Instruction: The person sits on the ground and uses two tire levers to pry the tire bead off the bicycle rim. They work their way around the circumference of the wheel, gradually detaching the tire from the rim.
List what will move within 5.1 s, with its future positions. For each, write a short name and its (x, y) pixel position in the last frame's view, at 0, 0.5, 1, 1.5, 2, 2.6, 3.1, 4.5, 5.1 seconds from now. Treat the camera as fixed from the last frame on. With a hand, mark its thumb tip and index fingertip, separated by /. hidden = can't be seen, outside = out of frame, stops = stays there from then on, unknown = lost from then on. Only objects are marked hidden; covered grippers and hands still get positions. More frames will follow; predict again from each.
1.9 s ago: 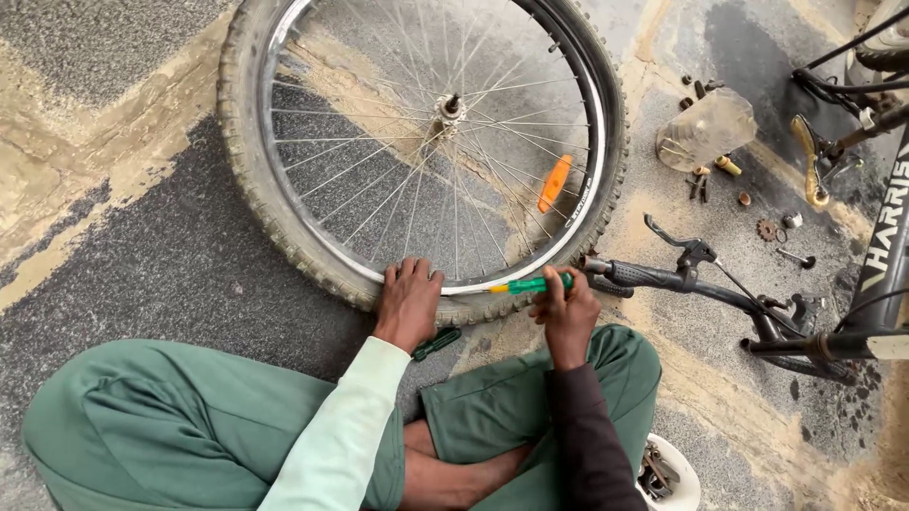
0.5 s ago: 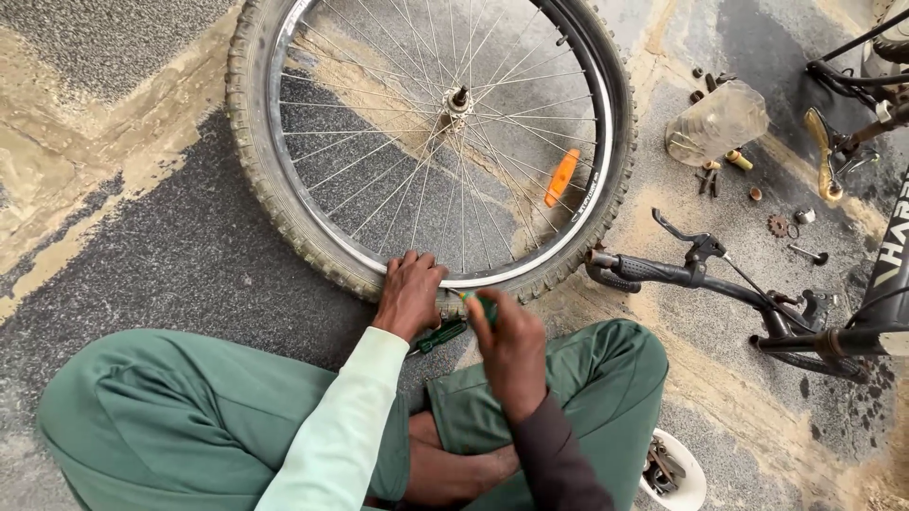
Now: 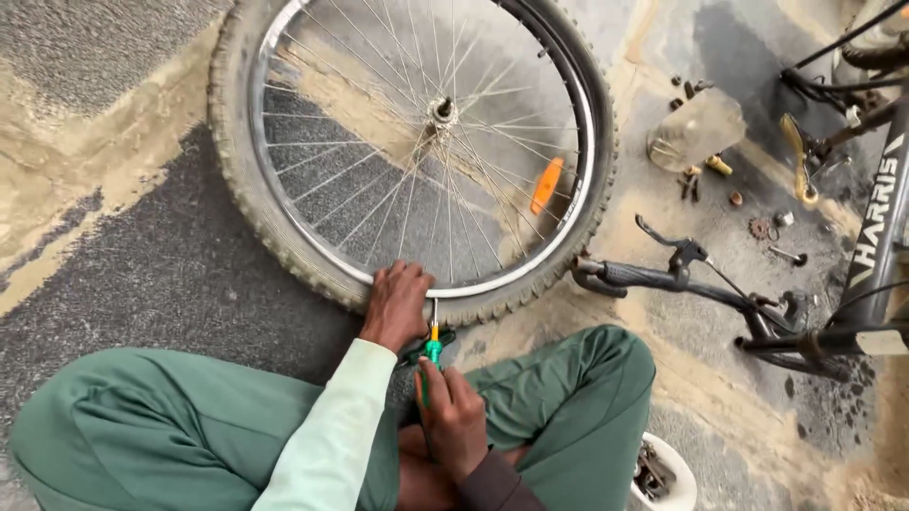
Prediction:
green and yellow screwdriver: (433, 351) (505, 276) (515, 328) (454, 353) (425, 354) (490, 278) (499, 309) (476, 348) (473, 293)
left hand: (421, 318)/(430, 288) (421, 328)/(426, 282) (354, 330)/(385, 277) (337, 317)/(349, 272) (335, 306)/(346, 276) (378, 338)/(345, 264) (367, 333)/(348, 269) (398, 335)/(399, 273) (384, 327)/(398, 276)
right hand: (419, 380)/(425, 359) (527, 244)/(527, 272) (547, 329)/(543, 327) (453, 380)/(466, 364) (411, 393)/(417, 364) (519, 247)/(519, 259) (528, 307)/(519, 313) (474, 362)/(488, 359) (482, 255)/(498, 281)

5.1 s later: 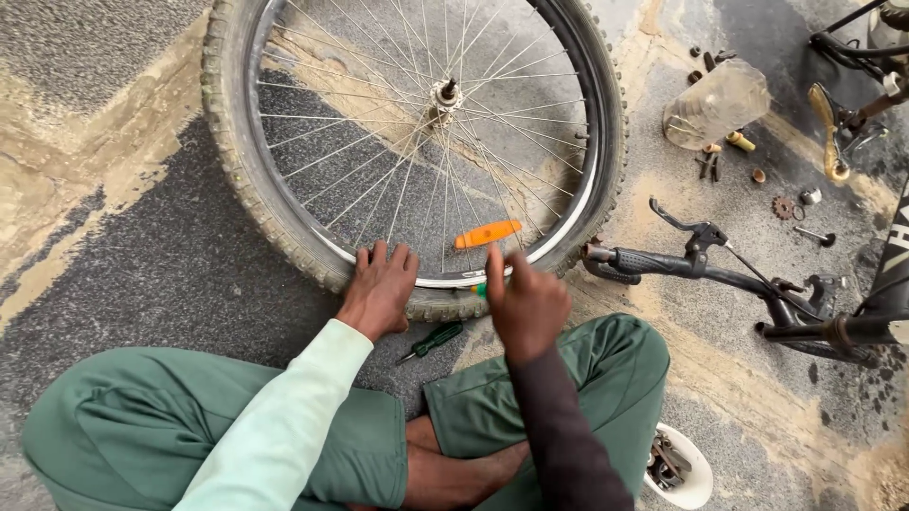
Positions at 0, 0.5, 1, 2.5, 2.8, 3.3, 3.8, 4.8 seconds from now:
green and yellow screwdriver: (484, 288) (516, 270) (510, 317) (519, 326) (514, 295) (497, 295) (502, 267) hidden
left hand: (394, 320)/(408, 269) (392, 320)/(409, 268) (374, 312)/(400, 272) (407, 326)/(419, 266) (406, 312)/(419, 270) (410, 300)/(418, 259) (427, 312)/(427, 288) (302, 263)/(321, 253)
right hand: (494, 249)/(510, 275) (552, 217)/(559, 246) (534, 297)/(547, 329) (526, 347)/(527, 316) (526, 298)/(522, 295) (514, 301)/(515, 296) (487, 216)/(515, 242) unknown

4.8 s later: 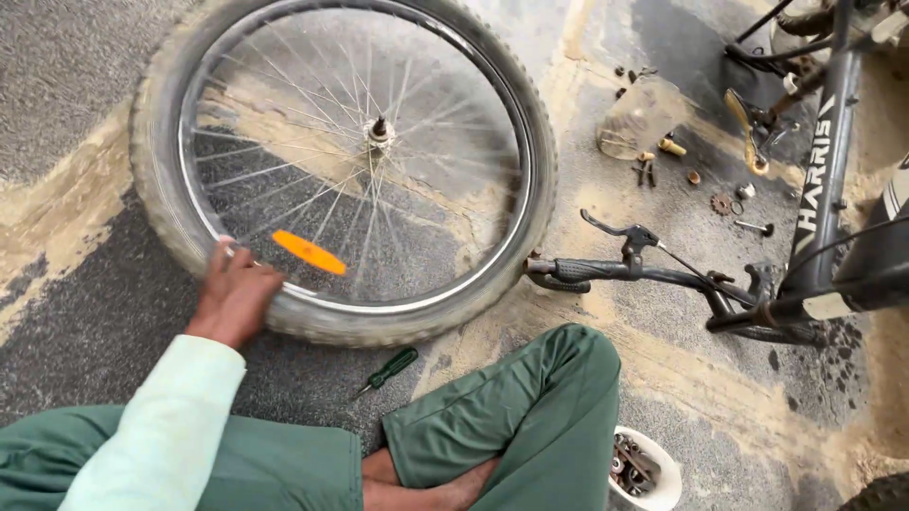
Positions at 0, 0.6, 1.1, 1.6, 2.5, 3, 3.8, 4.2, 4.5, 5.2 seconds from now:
bicycle wheel with knobby tire and orange reflector: (375, 142) (389, 142) (393, 140) (397, 138) (393, 137) (396, 137) (393, 136) stops
left hand: (258, 302)/(277, 291) (342, 278)/(334, 265) (406, 325)/(409, 308) (392, 330)/(403, 288) (387, 338)/(396, 300) (386, 337)/(397, 301) (386, 334)/(398, 299) (387, 336)/(400, 298) stops

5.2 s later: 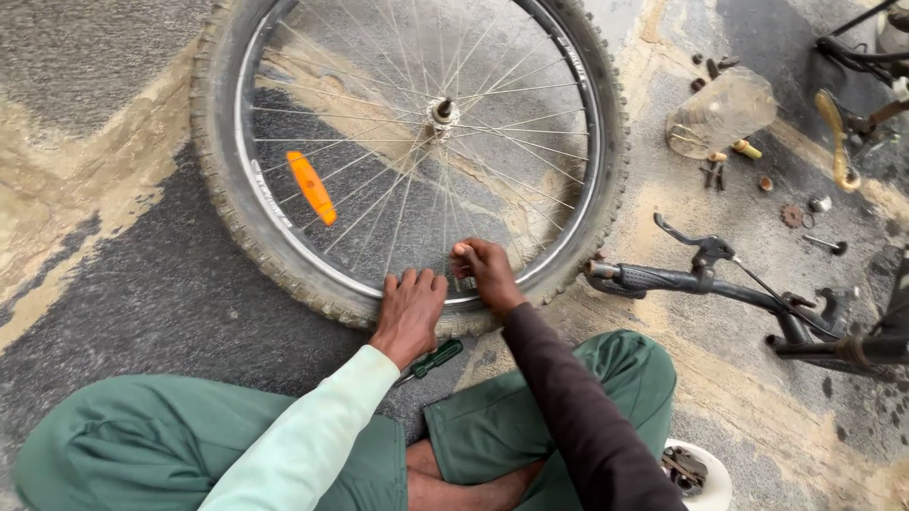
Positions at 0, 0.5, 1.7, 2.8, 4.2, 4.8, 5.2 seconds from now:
bicycle wheel with knobby tire and orange reflector: (440, 119) (438, 123) (436, 128) (433, 120) (438, 124) (456, 152) (404, 189)
left hand: (424, 330)/(437, 291) (439, 327)/(454, 299) (440, 324)/(434, 274) (431, 300)/(430, 290) (433, 294)/(431, 293) (436, 320)/(437, 311) (434, 387)/(440, 369)
right hand: (460, 246)/(453, 252) outside (455, 341)/(451, 311) (451, 332)/(447, 308) (448, 325)/(449, 307) (446, 364)/(449, 338) (449, 404)/(449, 384)

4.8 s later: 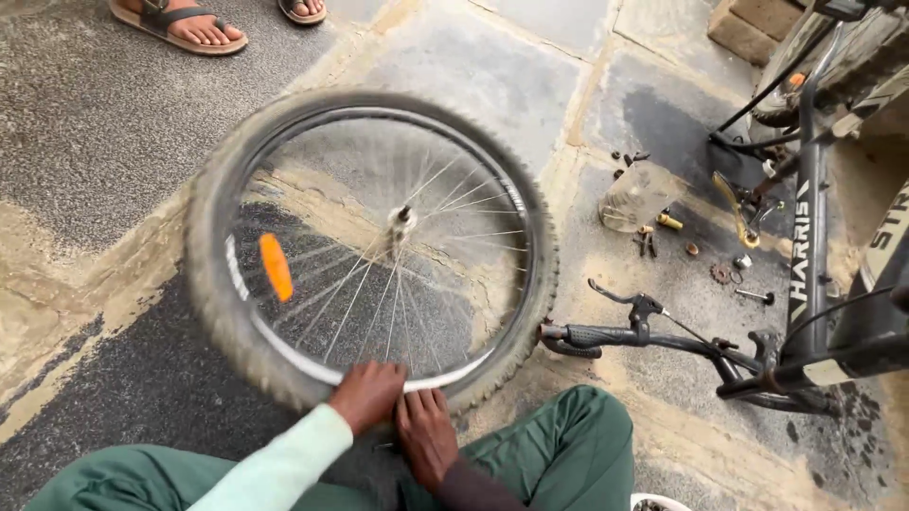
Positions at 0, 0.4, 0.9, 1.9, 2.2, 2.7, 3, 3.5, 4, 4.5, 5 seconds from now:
bicycle wheel with knobby tire and orange reflector: (399, 230) (354, 263) (358, 274) (346, 268) (350, 265) (347, 261) (345, 262) (346, 263) (345, 259) (345, 265) (338, 267)
left hand: (395, 384)/(395, 375) (392, 448)/(398, 429) (394, 457)/(401, 444) (402, 449)/(401, 432) (406, 446)/(405, 432) (406, 441)/(405, 424) (407, 441)/(408, 425) (410, 441)/(407, 424) (415, 445)/(401, 422) (413, 447)/(410, 424) (403, 444)/(407, 414)
right hand: (403, 422)/(404, 396) (409, 465)/(409, 445) (416, 470)/(419, 457) (428, 477)/(424, 458) (425, 473)/(424, 452) (427, 480)/(418, 444) (426, 489)/(420, 450) (419, 486)/(428, 450) (417, 486)/(418, 435) (436, 479)/(422, 448) (434, 476)/(417, 445)

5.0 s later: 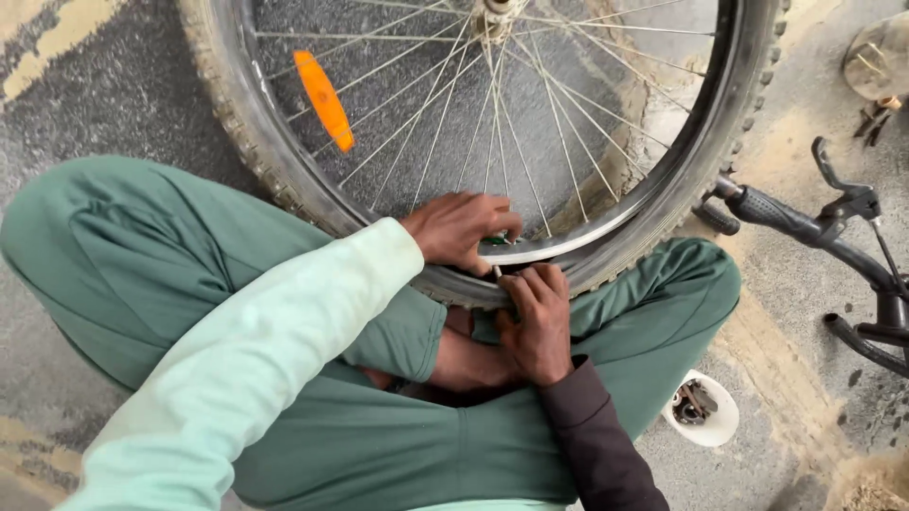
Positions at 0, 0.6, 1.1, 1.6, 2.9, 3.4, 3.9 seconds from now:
bicycle wheel with knobby tire and orange reflector: (494, 14) (491, 19) (501, 15) (493, 19) (505, 3) outside (514, 6)
left hand: (483, 268)/(499, 240) (498, 280)/(498, 269) (483, 280)/(479, 274) (486, 261)/(488, 253) (512, 209)/(500, 204) (506, 207)/(504, 208) (503, 228)/(494, 216)
right hand: (505, 314)/(502, 279) (505, 311)/(507, 289) (508, 309)/(504, 275) (501, 319)/(499, 271) (499, 290)/(509, 260) (503, 260)/(510, 239) (503, 244)/(504, 239)

